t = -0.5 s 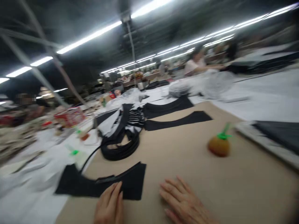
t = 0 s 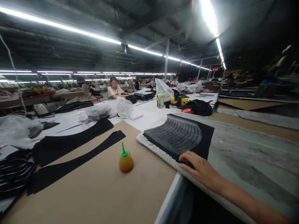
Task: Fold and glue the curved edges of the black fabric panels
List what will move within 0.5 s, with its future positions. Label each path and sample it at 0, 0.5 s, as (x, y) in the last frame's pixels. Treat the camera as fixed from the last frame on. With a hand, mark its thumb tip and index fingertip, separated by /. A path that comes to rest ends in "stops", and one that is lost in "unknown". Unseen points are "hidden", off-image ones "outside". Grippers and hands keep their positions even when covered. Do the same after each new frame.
right hand: (182, 164)/(182, 164) (193, 158)/(190, 160)

